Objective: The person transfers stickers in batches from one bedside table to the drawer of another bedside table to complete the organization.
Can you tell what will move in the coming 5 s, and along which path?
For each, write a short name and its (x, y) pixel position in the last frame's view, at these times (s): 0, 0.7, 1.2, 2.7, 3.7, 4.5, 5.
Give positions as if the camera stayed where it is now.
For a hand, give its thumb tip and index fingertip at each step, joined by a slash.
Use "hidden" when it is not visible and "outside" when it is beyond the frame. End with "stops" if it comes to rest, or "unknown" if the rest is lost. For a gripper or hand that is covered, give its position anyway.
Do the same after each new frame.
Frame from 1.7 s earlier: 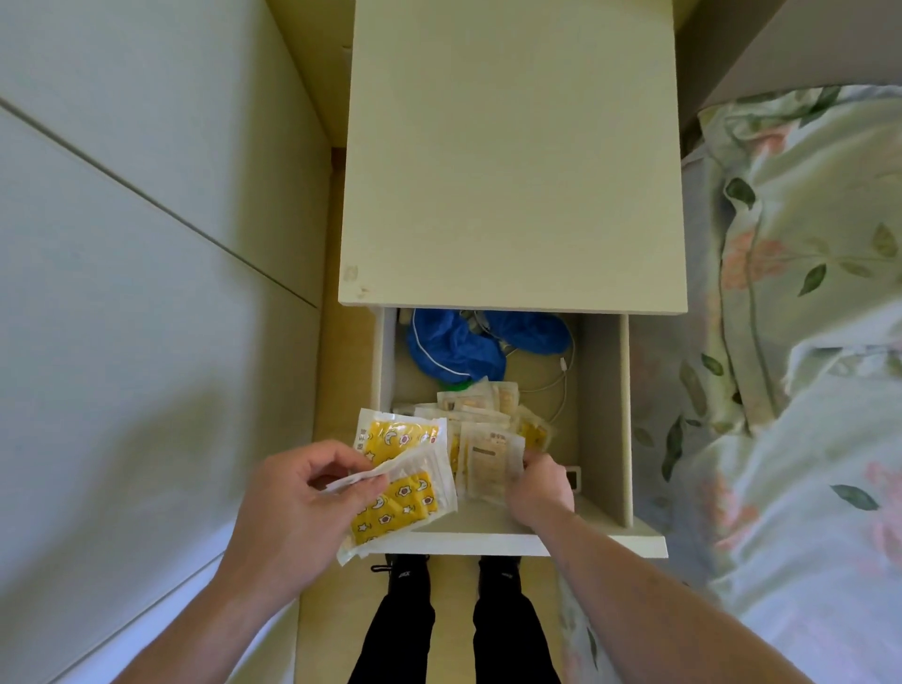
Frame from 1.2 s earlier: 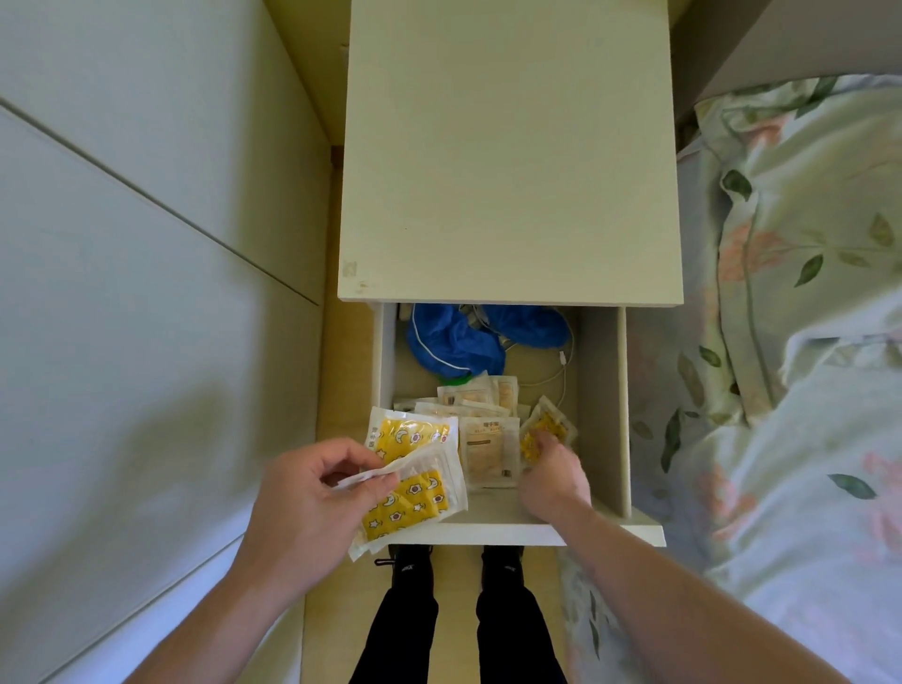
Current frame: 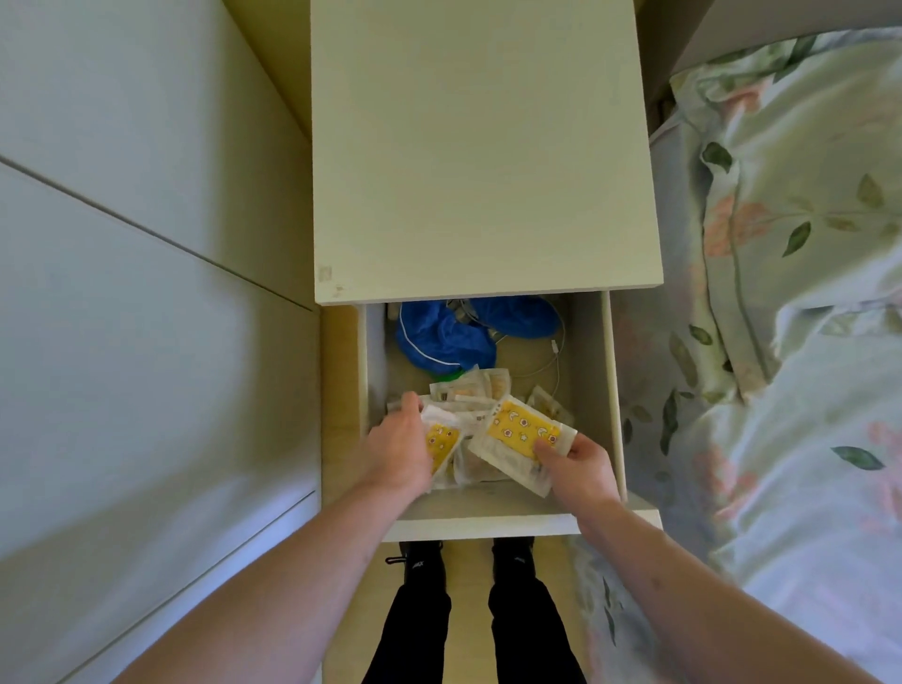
bunch of yellow sticker packets: (438, 443) (418, 454) (427, 446) stops
yellow sticker packet: (550, 409) (550, 409) (550, 409) (537, 443) (472, 456) (499, 459) (474, 443)
yellow sticker packet with white back: (521, 439) (510, 433) (499, 433) (466, 429) (466, 429) (466, 429) hidden
left hand: (421, 446)/(419, 405) (389, 440)/(394, 412) (408, 459)/(460, 409) (437, 451)/(451, 429) (408, 460)/(428, 431) (407, 459)/(430, 431) (411, 458)/(437, 428)
right hand: (538, 434)/(541, 429) (509, 452)/(510, 435) (518, 466)/(518, 471) (535, 415)/(526, 410) (474, 437)/(470, 423) (521, 444)/(512, 439) (504, 445)/(503, 445)

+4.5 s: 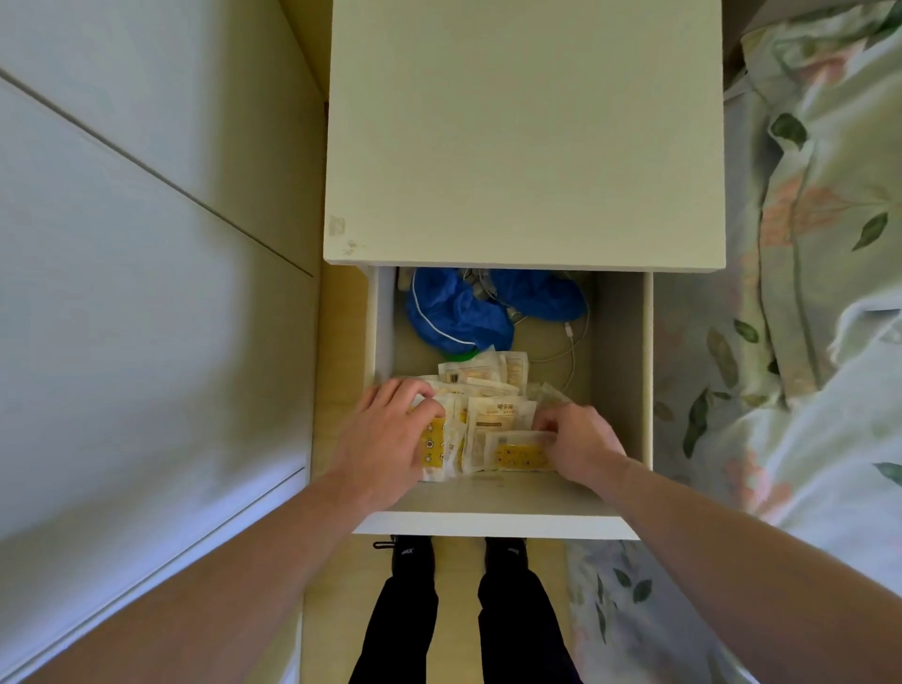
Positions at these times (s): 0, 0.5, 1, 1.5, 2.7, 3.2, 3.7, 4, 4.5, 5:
bunch of yellow sticker packets: (433, 439) (439, 438) (440, 437) (431, 437) (435, 441) (457, 553) hidden hidden hidden hidden
yellow sticker packet: (517, 453) (491, 432) (490, 436) (490, 436) hidden hidden hidden hidden hidden hidden
yellow sticker packet: (548, 399) (548, 399) (547, 428) (549, 440) (496, 443) (576, 548) hidden hidden hidden hidden
left hand: (415, 445)/(442, 416) (419, 444)/(450, 413) (422, 434)/(455, 406) (407, 425)/(437, 397) (409, 465)/(431, 417) outside/(477, 559) unknown
right hand: (538, 436)/(527, 430) (519, 436)/(518, 436) (568, 437)/(558, 408) (575, 416)/(566, 418) (516, 433)/(511, 393) (703, 651)/(687, 519) unknown

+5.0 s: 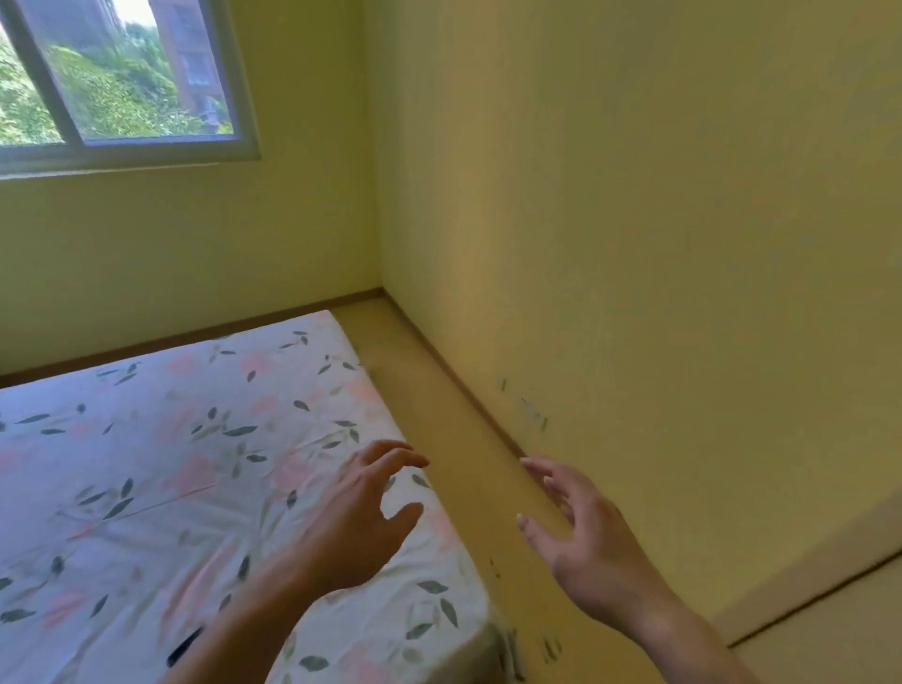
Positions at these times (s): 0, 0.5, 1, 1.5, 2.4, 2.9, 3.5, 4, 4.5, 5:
left hand: (428, 500)/(434, 459) (564, 336)/(561, 308) (485, 279)/(471, 259) (406, 213)/(395, 195) (314, 185)/(299, 175) (282, 157)/(272, 150) (196, 163)/(183, 157) (83, 166)/(61, 160) outside outside
right hand: (519, 513)/(519, 460) (617, 335)/(612, 305) (519, 260)/(505, 237) (440, 205)/(430, 188) (342, 164)/(329, 154) (303, 150)/(292, 142) (205, 147)/(192, 142) (91, 151)/(71, 146) outside outside

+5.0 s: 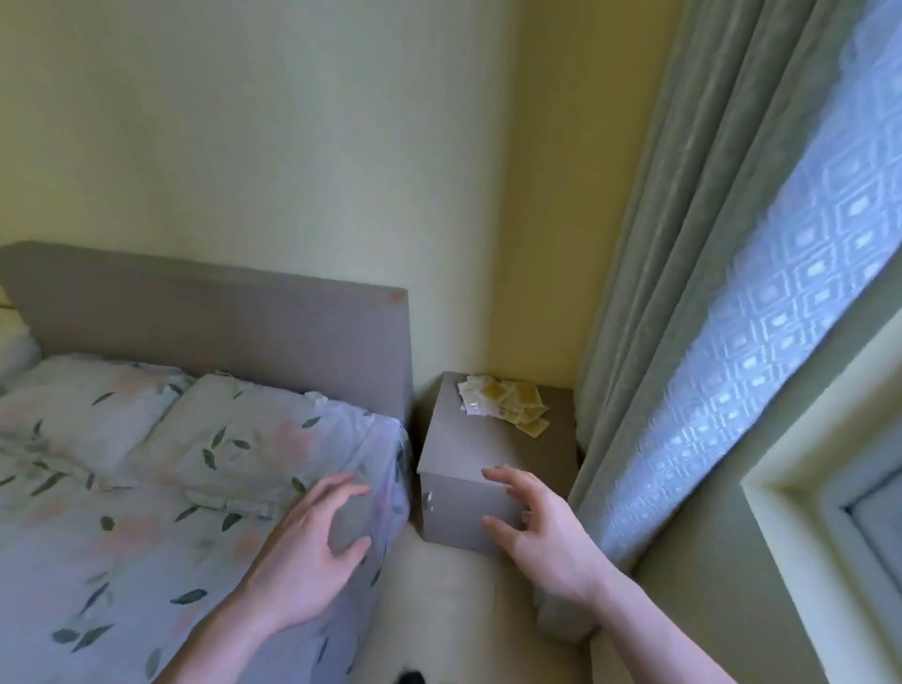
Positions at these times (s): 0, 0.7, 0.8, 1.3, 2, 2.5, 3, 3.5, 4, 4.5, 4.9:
bunch of white-backed sticker packets: hidden (471, 392) (471, 392) (471, 392) (470, 397) (482, 411) (505, 420) (474, 414) (455, 378) (434, 384) (378, 455)
bunch of yellow sticker packets: hidden (494, 389) (494, 389) (494, 389) (490, 398) (529, 387) (530, 393) (533, 399) (522, 380) (483, 358) (420, 397)
left hand: (367, 539)/(373, 493) (460, 381)/(466, 370) (466, 371)/(468, 363) (468, 383)/(463, 378) (470, 400)/(463, 403) (476, 405)/(469, 407) (499, 413)/(497, 417) (470, 408)/(467, 410) (449, 371)/(448, 372) (433, 378)/(420, 379) (373, 448)/(362, 451)
right hand: (485, 522)/(484, 475) (516, 372)/(521, 360) (521, 363)/(526, 353) (506, 379)/(513, 378) (486, 398)/(499, 395) (529, 390)/(531, 389) (527, 394)/(536, 394) (528, 397)/(544, 401) (520, 385)/(529, 376) (481, 364)/(483, 350) (429, 406)/(418, 386)

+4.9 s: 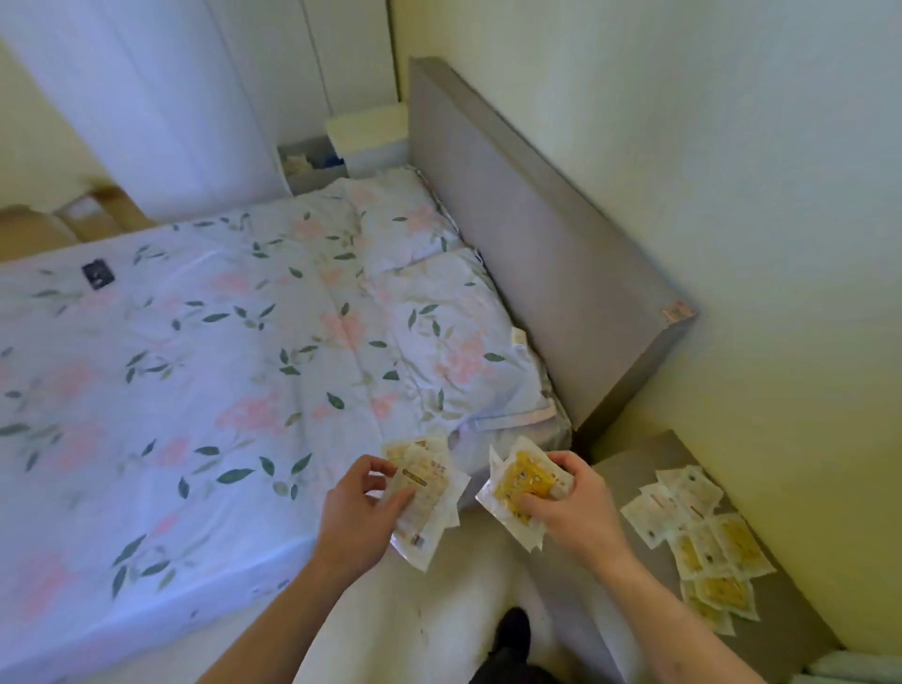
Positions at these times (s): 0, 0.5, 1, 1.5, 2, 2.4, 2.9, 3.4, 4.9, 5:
bunch of white-backed sticker packets: (423, 495) outside outside outside outside outside outside outside outside outside
bunch of yellow sticker packets: (524, 488) (110, 595) outside outside outside outside outside outside outside outside
left hand: (419, 489)/(404, 480) outside outside outside outside outside outside outside outside outside
right hand: (524, 507)/(537, 472) (122, 611)/(123, 556) outside outside outside outside outside outside outside outside

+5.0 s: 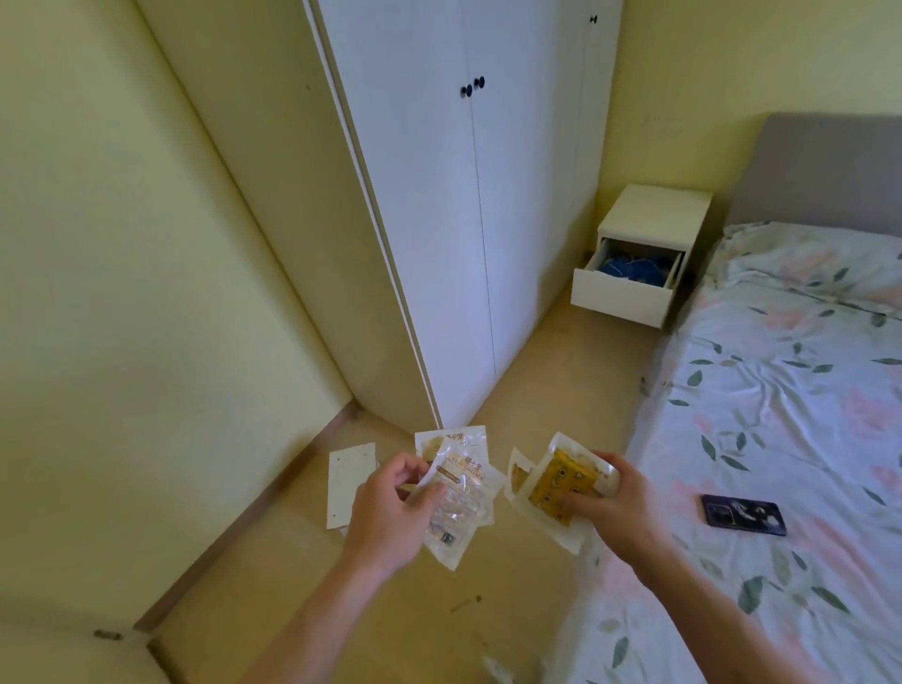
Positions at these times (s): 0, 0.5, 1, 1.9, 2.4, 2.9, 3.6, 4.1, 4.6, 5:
bunch of white-backed sticker packets: (458, 494) (453, 325) (544, 249) (593, 188) (601, 205) (601, 235) (603, 240) (606, 242) (612, 247) (593, 247)
bunch of yellow sticker packets: (561, 488) (542, 331) (616, 268) (666, 200) (659, 220) (635, 270) (624, 280) (624, 285) (627, 254) (627, 254)
left hand: (443, 490)/(435, 489) (444, 320)/(437, 320) (540, 243)/(534, 241) (591, 183)/(586, 183) (599, 203)/(596, 201) (598, 233)/(598, 231) (600, 239)/(600, 236) (601, 241)/(601, 238) (607, 243)/(607, 242) (589, 246)/(589, 242)
right hand: (561, 510)/(579, 467) (539, 346)/(559, 326) (609, 279)/(622, 268) (664, 205)/(670, 205) (656, 219)/(659, 222) (635, 267)/(638, 269) (634, 279)/(632, 278) (630, 282)/(638, 283) (624, 244)/(619, 246) (619, 262)/(618, 262)

